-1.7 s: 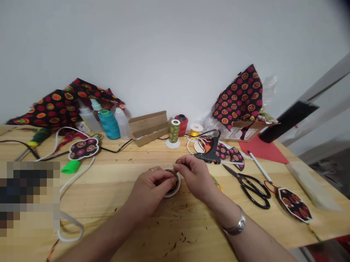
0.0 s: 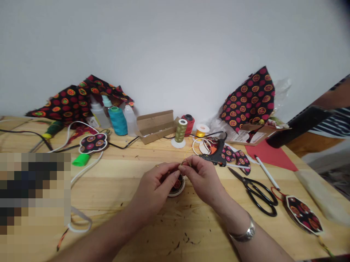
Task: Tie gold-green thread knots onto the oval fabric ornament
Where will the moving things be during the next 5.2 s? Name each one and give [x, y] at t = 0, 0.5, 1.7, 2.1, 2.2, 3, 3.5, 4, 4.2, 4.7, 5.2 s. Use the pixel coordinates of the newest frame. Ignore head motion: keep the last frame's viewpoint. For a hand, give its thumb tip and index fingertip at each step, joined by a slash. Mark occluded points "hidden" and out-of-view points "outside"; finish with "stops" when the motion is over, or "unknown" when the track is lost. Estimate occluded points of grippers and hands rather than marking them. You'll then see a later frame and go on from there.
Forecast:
gold-green thread: [180, 167] [181, 167] [177, 167] [173, 162] [172, 163] [174, 165] [178, 167] [182, 166] [181, 166] [180, 169] [179, 168]
left hand: [180, 172]/[185, 164] [181, 172]/[183, 172] [178, 169]/[179, 170] [173, 165]/[173, 167] [173, 165]/[173, 167] [178, 167]/[175, 175] [181, 173]/[183, 176] [181, 171]/[183, 177] [181, 170]/[182, 177] [180, 171]/[182, 175] [180, 171]/[180, 178]
right hand: [180, 167]/[182, 172] [178, 168]/[182, 171] [183, 163]/[176, 167] [181, 169]/[180, 174] [175, 177]/[175, 182] [177, 167]/[178, 162] [177, 167]/[181, 170] [180, 165]/[183, 170] [180, 165]/[182, 170] [179, 165]/[180, 172] [177, 169]/[183, 172]

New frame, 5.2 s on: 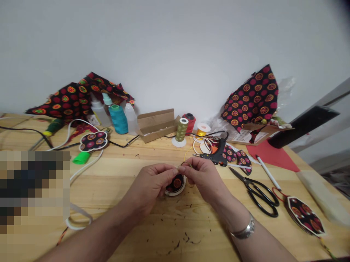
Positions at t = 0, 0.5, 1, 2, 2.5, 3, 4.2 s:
gold-green thread: [180, 167] [181, 165] [179, 166] [183, 163] [185, 165] [188, 163] [183, 165]
left hand: [181, 170]/[181, 178] [181, 170]/[182, 177] [180, 170]/[181, 176] [179, 168]/[178, 173] [185, 178]/[185, 183] [174, 165]/[173, 175] [182, 171]/[184, 171]
right hand: [178, 168]/[184, 171] [178, 168]/[182, 173] [177, 168]/[182, 171] [184, 163]/[185, 168] [183, 163]/[185, 168] [186, 158]/[191, 167] [178, 167]/[184, 172]

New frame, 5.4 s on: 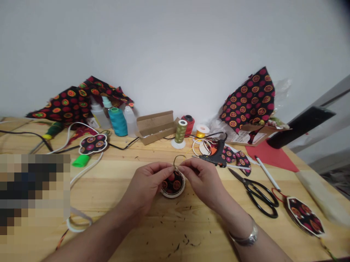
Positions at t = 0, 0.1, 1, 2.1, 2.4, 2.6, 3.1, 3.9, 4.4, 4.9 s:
gold-green thread: [177, 164] [176, 164] [174, 163] [180, 168] [180, 168] [181, 168] [179, 166] [182, 165] [183, 168] [188, 164]
left hand: [176, 167]/[176, 170] [176, 167]/[175, 168] [175, 166]/[174, 170] [181, 172]/[183, 176] [180, 171]/[182, 176] [182, 173]/[183, 177] [179, 170]/[180, 176] [177, 170]/[176, 173] [183, 180]/[185, 185] [162, 158]/[163, 171]
right hand: [181, 167]/[179, 172] [181, 168]/[181, 175] [184, 162]/[183, 164] [179, 166]/[183, 171] [180, 165]/[183, 172] [180, 166]/[183, 172] [175, 170]/[178, 172] [185, 164]/[185, 167] [182, 164]/[185, 169] [187, 159]/[191, 164]

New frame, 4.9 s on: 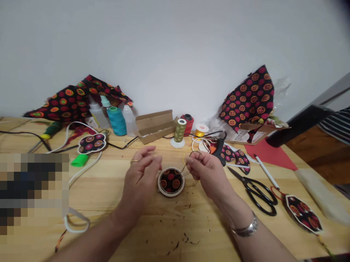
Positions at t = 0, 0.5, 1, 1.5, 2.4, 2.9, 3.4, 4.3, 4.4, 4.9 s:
gold-green thread: [187, 163] [180, 165] [180, 166] [179, 167] [177, 164] [177, 165] [176, 165] [175, 164] [175, 163] [169, 162]
left hand: [161, 157]/[162, 170] [175, 168]/[180, 161] [177, 173]/[181, 172] [179, 172]/[181, 173] [176, 169]/[177, 171] [175, 168]/[175, 171] [176, 167]/[174, 172] [173, 165]/[173, 169] [173, 164]/[173, 168] [171, 164]/[169, 171]
right hand: [186, 158]/[190, 163] [176, 167]/[182, 173] [176, 168]/[181, 171] [176, 168]/[181, 171] [181, 162]/[184, 177] [174, 173]/[176, 179] [175, 172]/[174, 179] [178, 169]/[179, 177] [180, 168]/[179, 177] [170, 192]/[169, 198]

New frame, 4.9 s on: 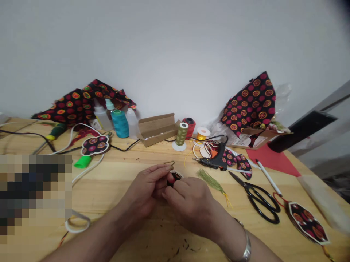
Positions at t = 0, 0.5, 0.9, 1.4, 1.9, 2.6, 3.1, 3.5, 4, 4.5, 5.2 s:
gold-green thread: [171, 166] [176, 169] [176, 169] [181, 168] [181, 169] [181, 169] [180, 170] [180, 169] [182, 169] [183, 172] [184, 168]
left hand: [173, 168]/[170, 175] [176, 169]/[176, 175] [182, 173]/[182, 178] [182, 175]/[184, 179] [183, 176]/[186, 184] [181, 176]/[183, 182] [180, 175]/[183, 178] [179, 174]/[180, 183] [182, 175]/[181, 183] [183, 181]/[186, 189] [171, 172]/[173, 159]
right hand: [172, 196]/[171, 203] [178, 169]/[179, 170] [178, 170]/[179, 173] [180, 169]/[182, 174] [179, 168]/[182, 174] [181, 169]/[183, 175] [177, 171]/[182, 174] [179, 172]/[183, 177] [183, 168]/[184, 174] [181, 168]/[184, 175] [182, 169]/[186, 173]

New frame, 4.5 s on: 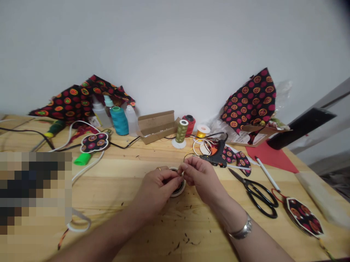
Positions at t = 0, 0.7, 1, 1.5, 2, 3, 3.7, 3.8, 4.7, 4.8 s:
gold-green thread: [183, 169] [184, 164] [181, 164] [181, 166] [180, 167] [176, 165] [172, 162] [174, 164] [181, 168] [181, 168]
left hand: [183, 177]/[186, 185] [171, 169]/[173, 155] [179, 177]/[180, 161] [180, 173]/[183, 175] [181, 174]/[181, 180] [176, 167]/[177, 171] [175, 165]/[172, 169] [177, 166]/[174, 171] [183, 173]/[185, 177] [183, 174]/[185, 179]
right hand: [181, 165]/[184, 171] [182, 165]/[186, 170] [179, 168]/[183, 173] [179, 168]/[182, 172] [178, 170]/[182, 173] [183, 168]/[184, 178] [172, 199]/[175, 209] [186, 167]/[184, 174] [180, 164]/[182, 170] [179, 164]/[181, 170]

